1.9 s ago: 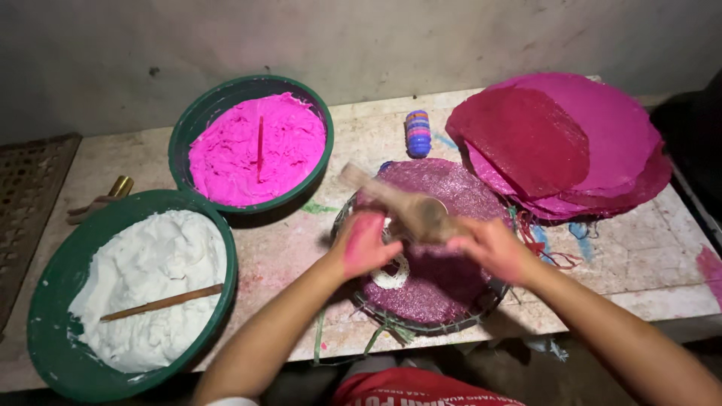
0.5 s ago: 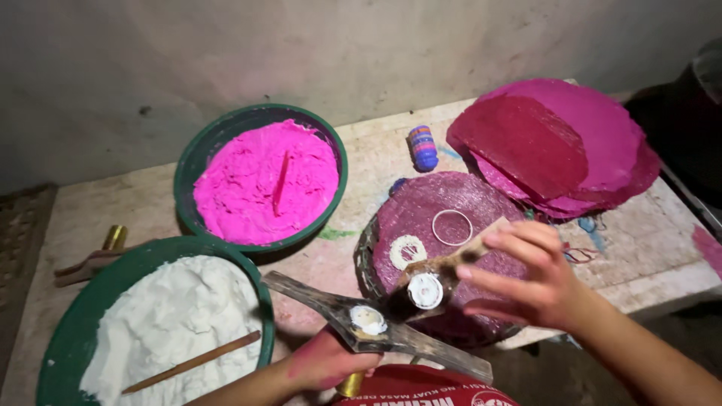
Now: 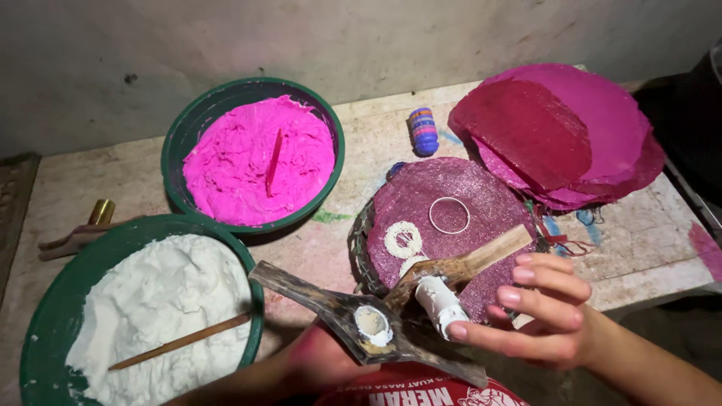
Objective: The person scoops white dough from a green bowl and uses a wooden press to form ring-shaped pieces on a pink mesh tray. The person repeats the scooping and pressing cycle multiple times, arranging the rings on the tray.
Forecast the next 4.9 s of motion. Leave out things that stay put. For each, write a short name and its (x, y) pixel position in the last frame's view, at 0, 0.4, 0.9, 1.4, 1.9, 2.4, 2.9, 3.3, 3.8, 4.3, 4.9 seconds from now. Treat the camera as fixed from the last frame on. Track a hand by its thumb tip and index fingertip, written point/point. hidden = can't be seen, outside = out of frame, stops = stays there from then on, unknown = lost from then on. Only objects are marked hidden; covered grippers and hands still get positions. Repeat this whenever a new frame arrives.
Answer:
wooden dough press with brass nozzle: (395, 309) (389, 309) (387, 305) (394, 280) (389, 309) (315, 282) (353, 276) (367, 250) (257, 329) outside (104, 386)
white dough ring: (403, 239) (403, 239) (403, 239) (403, 239) (403, 239) (390, 246) (414, 278) (431, 284) (368, 212) hidden hidden
white dough ring: (414, 266) (414, 266) (414, 266) (414, 266) (414, 266) (414, 266) (413, 286) (430, 287) (361, 226) hidden hidden
left hand: (382, 363)/(394, 339) (382, 359)/(390, 342) (370, 356)/(382, 340) (380, 275)/(381, 262) (360, 289)/(358, 279) (338, 300)/(334, 293) (368, 298)/(363, 291) (378, 281)/(375, 272) (285, 337)/(267, 336) outside (147, 378)/(116, 384)
right hand: (484, 305)/(455, 333) (484, 300)/(451, 330) (466, 313)/(482, 321) (586, 309)/(587, 310) (533, 328)/(538, 324) (382, 259)/(386, 215) (421, 286)/(413, 254) (437, 293)/(430, 278) (383, 234)/(378, 212) (121, 286)/(85, 248) (159, 324)/(142, 295)

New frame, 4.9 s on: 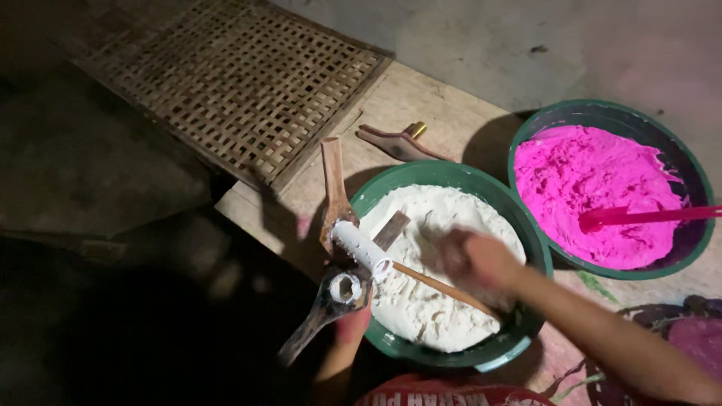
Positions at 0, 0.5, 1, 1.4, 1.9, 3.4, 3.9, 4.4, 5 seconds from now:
wooden dough press with brass nozzle: (345, 265) (329, 256) (324, 256) (320, 249) (404, 258) (408, 243) (403, 253) (418, 257) (393, 224)
wooden-handled dough knife: (440, 286) (450, 232) (442, 227) (406, 255) (493, 279) (483, 282) (449, 274) (441, 274) (437, 281)
left hand: (369, 285)/(352, 270) (360, 279)/(356, 272) (355, 273)/(348, 261) (348, 266)/(342, 255) (404, 280)/(402, 253) (414, 256)/(386, 198) (407, 283)/(400, 242) (428, 284)/(423, 244) (386, 237)/(369, 201)
right hand: (442, 272)/(439, 236) (476, 253)/(461, 233) (454, 250)/(452, 233) (427, 278)/(406, 254) (518, 290)/(490, 279) (514, 297)/(487, 281) (513, 311)/(493, 280) (476, 313)/(487, 313) (463, 313)/(444, 274)

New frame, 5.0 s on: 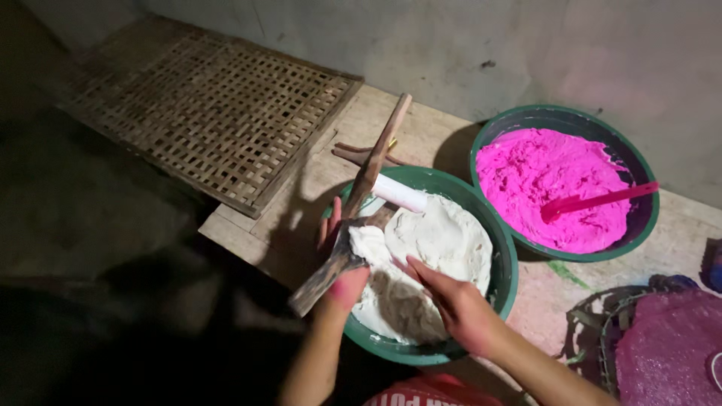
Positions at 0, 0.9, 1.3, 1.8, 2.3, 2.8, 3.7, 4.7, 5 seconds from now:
wooden dough press with brass nozzle: (361, 220) (375, 231) (661, 393) outside outside outside outside (691, 387) (709, 385)
thin white ring mold: (716, 370) (716, 370) (716, 370) (716, 370) outside (651, 250) (665, 390) stops
left hand: (355, 231)/(339, 201) (377, 272)/(386, 277) outside/(607, 373) outside outside/(700, 332) (649, 284)/(658, 285) (683, 325)/(703, 325) (590, 282)/(600, 292) (611, 282)/(619, 292)
right hand: (428, 293)/(407, 258) (461, 266)/(464, 222) outside outside outside outside outside outside outside

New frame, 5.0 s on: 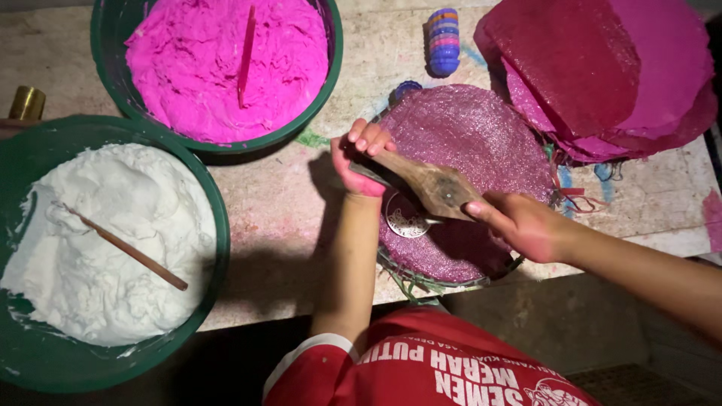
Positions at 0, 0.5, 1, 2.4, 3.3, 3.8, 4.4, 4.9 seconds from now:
wooden dough press with brass nozzle: (438, 189) (414, 201) (444, 178) (554, 174) (425, 139) (437, 138) (422, 144) (463, 105)
thin white ring mold: (408, 214) (408, 214) (408, 214) (419, 161) stops
left hand: (343, 136)/(353, 142) (322, 140)/(331, 148) (356, 116)/(385, 114) (423, 191)/(403, 117) (322, 88)/(351, 100) (350, 97)/(366, 110) (336, 97)/(355, 112) (393, 119)/(380, 117)
right hand: (470, 204)/(480, 218) (446, 214)/(444, 221) (482, 195)/(482, 214) (587, 215)/(530, 212) (458, 137)/(468, 167) (465, 140)/(478, 156) (453, 143)/(462, 164) (492, 119)/(503, 130)

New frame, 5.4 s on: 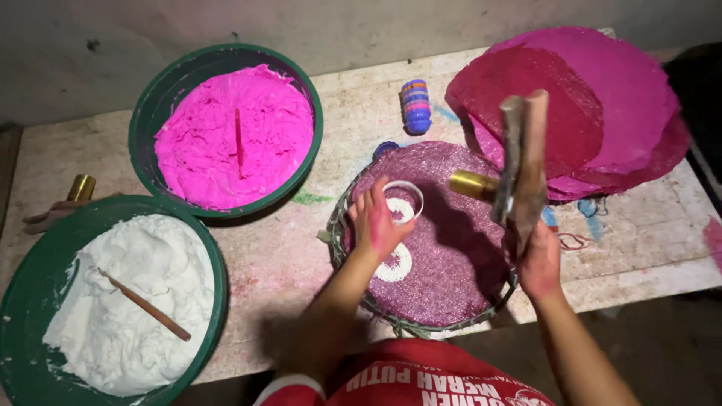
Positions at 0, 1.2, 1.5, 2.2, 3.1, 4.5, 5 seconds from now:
wooden dough press with brass nozzle: (517, 186) (286, 402) (191, 369) (32, 387) outside (26, 360) (81, 327)
thin white ring mold: (400, 202) (401, 175) stops
wooden-handled dough knife: (146, 304) (146, 304) (146, 304) (130, 261) (110, 326) (85, 310) (125, 322)
left hand: (413, 222)/(382, 177) (280, 301)/(245, 266) (166, 364)/(162, 347) (79, 372)/(49, 378) (10, 378)/outside (66, 364)/outside (40, 336)/(65, 315)
right hand: (544, 225)/(508, 229) (427, 404)/(424, 359) (191, 275)/(147, 288) (144, 259)/(147, 256) (129, 325)/(127, 331) (119, 306)/(78, 291) (145, 342)/(154, 330)

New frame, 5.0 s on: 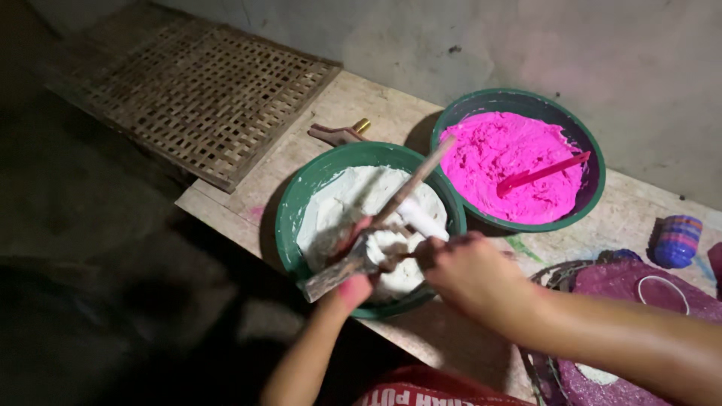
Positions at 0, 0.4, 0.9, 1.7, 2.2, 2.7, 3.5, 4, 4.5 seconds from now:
wooden dough press with brass nozzle: (381, 237) (358, 203) (356, 198) (537, 333) (664, 405) outside outside outside (645, 389)
thin white ring mold: (663, 297) (663, 297) (663, 297) (663, 297) (663, 297) (663, 297) (663, 297) (596, 337) (638, 331)
wooden-handled dough knife: (408, 255) (398, 239) (402, 240) (376, 248) stops
round woven tray with pink mesh: (632, 336) (632, 336) (632, 336) (632, 336) (632, 336) (624, 382) (678, 369) (672, 357) (672, 357)
left hand: (359, 224)/(379, 222) (373, 210)/(336, 184) (370, 211)/(326, 175) (532, 366)/(541, 332) outside (609, 292)/(595, 260) (577, 369)/(552, 329) (593, 366)/(594, 358) (603, 257)/(659, 270)
right hand: (455, 284)/(460, 280) (416, 267)/(401, 230) (423, 261)/(408, 233) (680, 354)/(668, 302) outside outside outside outside outside

